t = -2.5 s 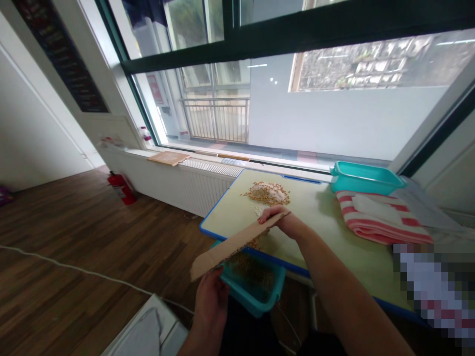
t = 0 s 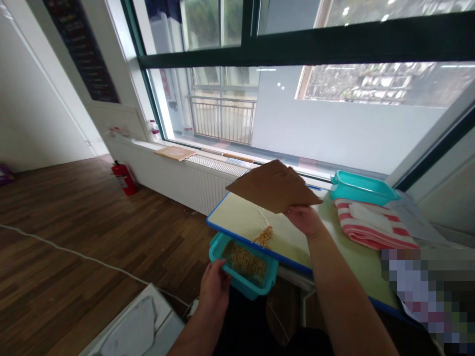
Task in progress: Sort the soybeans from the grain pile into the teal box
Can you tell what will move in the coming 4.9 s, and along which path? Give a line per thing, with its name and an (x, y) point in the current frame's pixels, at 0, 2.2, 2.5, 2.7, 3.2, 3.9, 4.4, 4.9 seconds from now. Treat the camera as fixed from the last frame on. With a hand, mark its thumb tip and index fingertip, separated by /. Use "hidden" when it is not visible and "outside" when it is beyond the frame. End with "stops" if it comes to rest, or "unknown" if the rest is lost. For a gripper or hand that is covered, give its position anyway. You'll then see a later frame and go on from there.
teal plastic box: (243, 265) (244, 268) (243, 269) (244, 269) (250, 271) (259, 275) stops
brown cardboard sheet: (273, 187) (275, 216) (278, 207) (270, 210) (271, 218) (273, 233) (271, 237) (272, 237)
small heap of soybeans: (263, 236) (263, 236) (263, 236) (263, 236) (263, 236) (262, 240) (261, 247) hidden
right hand: (289, 207)/(288, 196) (299, 223)/(294, 216) (299, 219)/(296, 212) (293, 220)/(290, 212) (295, 222)/(290, 218) (296, 228)/(293, 227) stops

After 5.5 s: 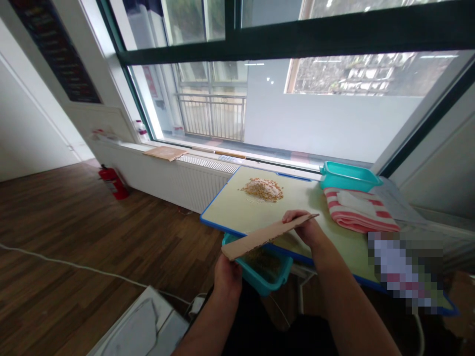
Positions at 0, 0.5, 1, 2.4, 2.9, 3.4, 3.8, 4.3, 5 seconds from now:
teal plastic box: (260, 265) (257, 261) hidden (237, 256) (239, 255) (238, 255) (237, 256) (235, 257) hidden
brown cardboard sheet: (266, 234) (271, 213) (317, 231) (266, 238) (261, 203) (249, 218) (256, 213) (237, 187) (227, 210)
small heap of soybeans: hidden (267, 236) (267, 236) (257, 232) stops
right hand: (290, 221)/(288, 222) (298, 215)/(299, 213) (325, 259)/(324, 253) (267, 272)/(272, 256) (276, 230)/(276, 219) (280, 230)/(268, 220) (283, 219)/(277, 211) (260, 200)/(256, 193) (250, 208)/(245, 203)

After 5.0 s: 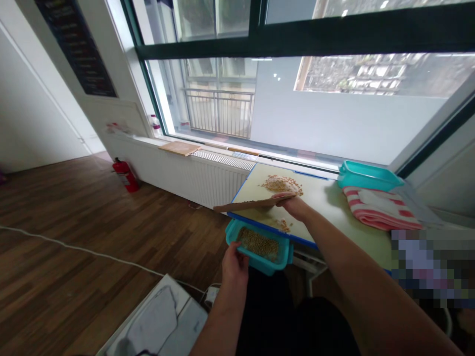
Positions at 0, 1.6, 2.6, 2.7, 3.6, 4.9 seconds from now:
brown cardboard sheet: (254, 205) (290, 204) (301, 227) (301, 227) (297, 225) (251, 196)
small heap of soybeans: (283, 225) (283, 225) (283, 228) (283, 227) (281, 226) (268, 222)
right hand: (277, 203)/(272, 199) (319, 218)/(313, 209) (321, 266)/(317, 245) (321, 269)/(317, 248) (314, 260)/(311, 242) (272, 206)/(266, 201)

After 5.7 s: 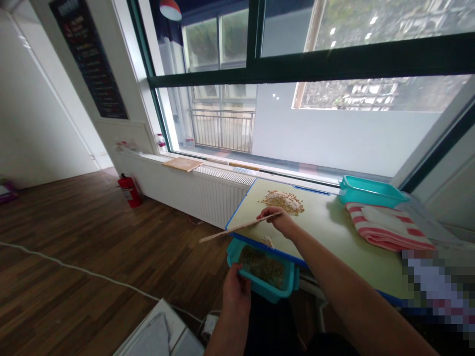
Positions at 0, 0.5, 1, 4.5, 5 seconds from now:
brown cardboard sheet: (242, 227) (252, 234) (260, 243) (304, 263) (306, 255)
right hand: (271, 221)/(263, 218) (277, 225)/(273, 224) (289, 231)/(283, 229) (356, 295)/(332, 273) (352, 277)/(332, 261)

